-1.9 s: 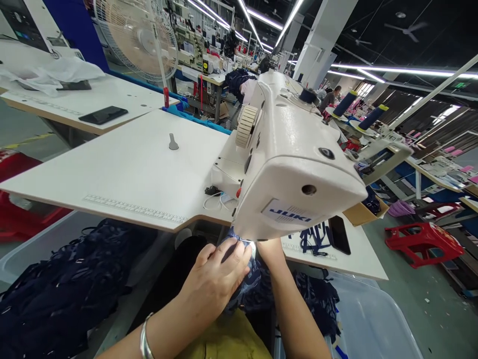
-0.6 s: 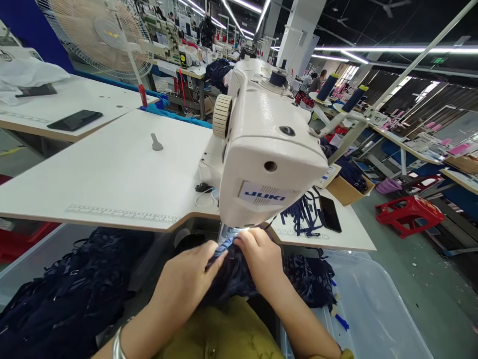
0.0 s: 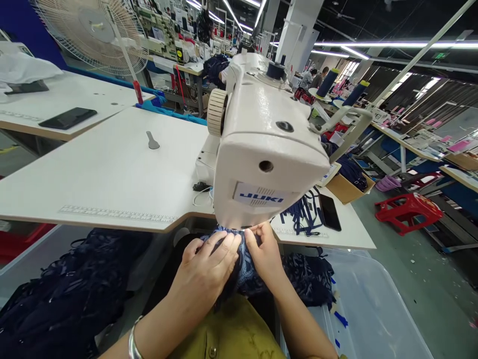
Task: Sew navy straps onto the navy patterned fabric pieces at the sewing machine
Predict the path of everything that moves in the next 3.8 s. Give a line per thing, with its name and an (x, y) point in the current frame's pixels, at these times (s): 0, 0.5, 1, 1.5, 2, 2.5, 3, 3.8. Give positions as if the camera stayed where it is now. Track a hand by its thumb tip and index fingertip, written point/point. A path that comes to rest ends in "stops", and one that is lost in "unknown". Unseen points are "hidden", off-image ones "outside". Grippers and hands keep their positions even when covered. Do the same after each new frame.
navy patterned fabric piece: (245, 269) (245, 268) (250, 261) (256, 263) (247, 274) (247, 272) stops
left hand: (236, 254)/(246, 239) (236, 253)/(247, 237) (232, 253)/(241, 239) (258, 278)/(245, 240) (220, 262)/(241, 247) (215, 260)/(239, 246) (219, 259)/(239, 242) (215, 259)/(233, 241)
right hand: (248, 232)/(250, 232) (248, 230)/(249, 230) (269, 239)/(272, 244) (282, 241)/(289, 252) (246, 234)/(248, 227) (249, 234)/(241, 236) (249, 229)/(245, 238) (246, 230)/(243, 240)

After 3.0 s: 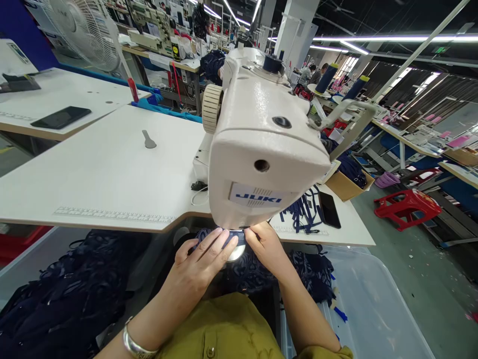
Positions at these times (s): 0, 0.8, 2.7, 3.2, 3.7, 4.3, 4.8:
navy patterned fabric piece: (246, 269) (243, 271) (280, 266) (262, 269) (227, 289) (228, 293) (237, 282)
long navy strap: hidden hidden hidden (151, 243) (225, 260) (225, 261) (236, 261)
right hand: (248, 228)/(244, 238) (245, 230)/(242, 240) (336, 229)/(334, 228) (289, 242)/(288, 237) (236, 265)/(231, 263) (235, 268)/(222, 254) (245, 258)/(240, 259)

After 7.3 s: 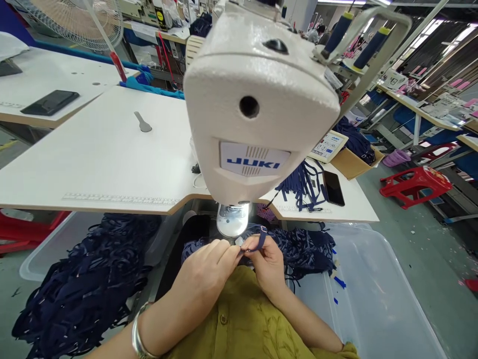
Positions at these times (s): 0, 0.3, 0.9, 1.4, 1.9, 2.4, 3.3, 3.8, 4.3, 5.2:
navy patterned fabric piece: (250, 239) (238, 256) (229, 230) (232, 239) (235, 240) (232, 237) (138, 263) (151, 274) (152, 277) (158, 248)
long navy strap: (260, 240) (256, 230) (246, 209) (240, 211) (238, 211) (239, 213) (235, 211) (238, 211) hidden hidden
left hand: (237, 260)/(240, 256) (239, 248)/(239, 249) (229, 245)/(242, 233) (236, 236)/(245, 219) (239, 233)/(244, 215) (239, 232)/(243, 215) (240, 242)/(235, 222) (231, 243)/(213, 218) (193, 236)/(188, 227) unknown
right hand: (246, 247)/(248, 250) (244, 239)/(245, 238) (240, 215)/(245, 210) (247, 203)/(246, 204) unknown

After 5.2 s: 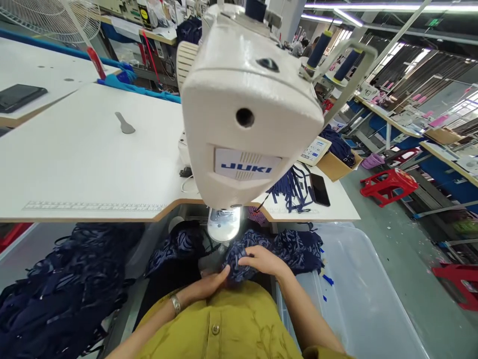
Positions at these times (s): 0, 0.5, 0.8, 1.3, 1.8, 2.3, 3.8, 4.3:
navy patterned fabric piece: (245, 255) (235, 252) (253, 247) (239, 254) (238, 250) (239, 251) (243, 252) (259, 248)
right hand: (238, 261)/(243, 264) (249, 250)/(246, 235) (221, 274)/(215, 269) (238, 219)/(241, 219) (240, 216)/(234, 210) (238, 210)/(233, 218) (242, 213)/(241, 211) (260, 227)/(260, 228)

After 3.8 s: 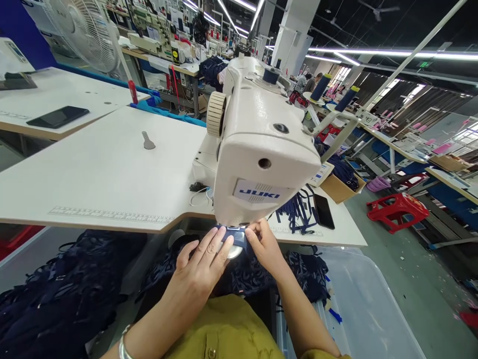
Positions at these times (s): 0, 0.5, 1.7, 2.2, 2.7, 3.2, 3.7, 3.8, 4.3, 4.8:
navy patterned fabric piece: (246, 271) (262, 268) (238, 268) (238, 263) (249, 266) (240, 267) (243, 265) (241, 266) (244, 266) (245, 260)
short navy strap: hidden hidden hidden hidden (287, 205) (281, 220) (262, 219) (262, 221) (258, 222) (248, 227)
left hand: (227, 257)/(234, 237) (203, 255)/(209, 253) (216, 257)/(236, 241) (209, 260)/(231, 238) (212, 256)/(238, 236) (213, 268)/(230, 259) (226, 265)/(241, 254) (223, 266)/(238, 255) (225, 266)/(242, 255) (232, 262)/(247, 249)
right hand: (248, 231)/(247, 229) (264, 247)/(264, 248) (245, 226)/(243, 224) (253, 219)/(251, 222) (287, 200)/(288, 201) (285, 212)/(277, 218) (254, 220)/(250, 222) (252, 224)/(249, 221) (243, 231)/(242, 224) (246, 224)/(246, 222)

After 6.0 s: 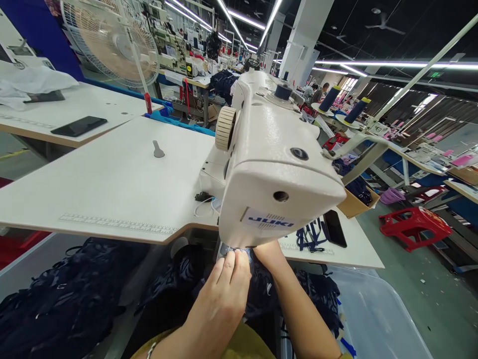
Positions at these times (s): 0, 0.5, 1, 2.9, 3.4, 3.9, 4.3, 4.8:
navy patterned fabric piece: (255, 284) (254, 286) (251, 290) (223, 277) (202, 285) (246, 301) (232, 313) (236, 315)
short navy strap: hidden hidden hidden hidden (262, 244) (272, 266) (239, 285) (237, 289)
left hand: (243, 275)/(250, 256) (246, 272)/(244, 254) (244, 276)/(246, 258) (202, 278)/(196, 287) unknown
right hand: (244, 226)/(238, 211) (242, 229)/(239, 211) (244, 229)/(233, 222) (239, 224)/(234, 218) (303, 220)/(295, 224) (285, 256)/(279, 255) (243, 287)/(239, 284) (241, 290)/(236, 288)

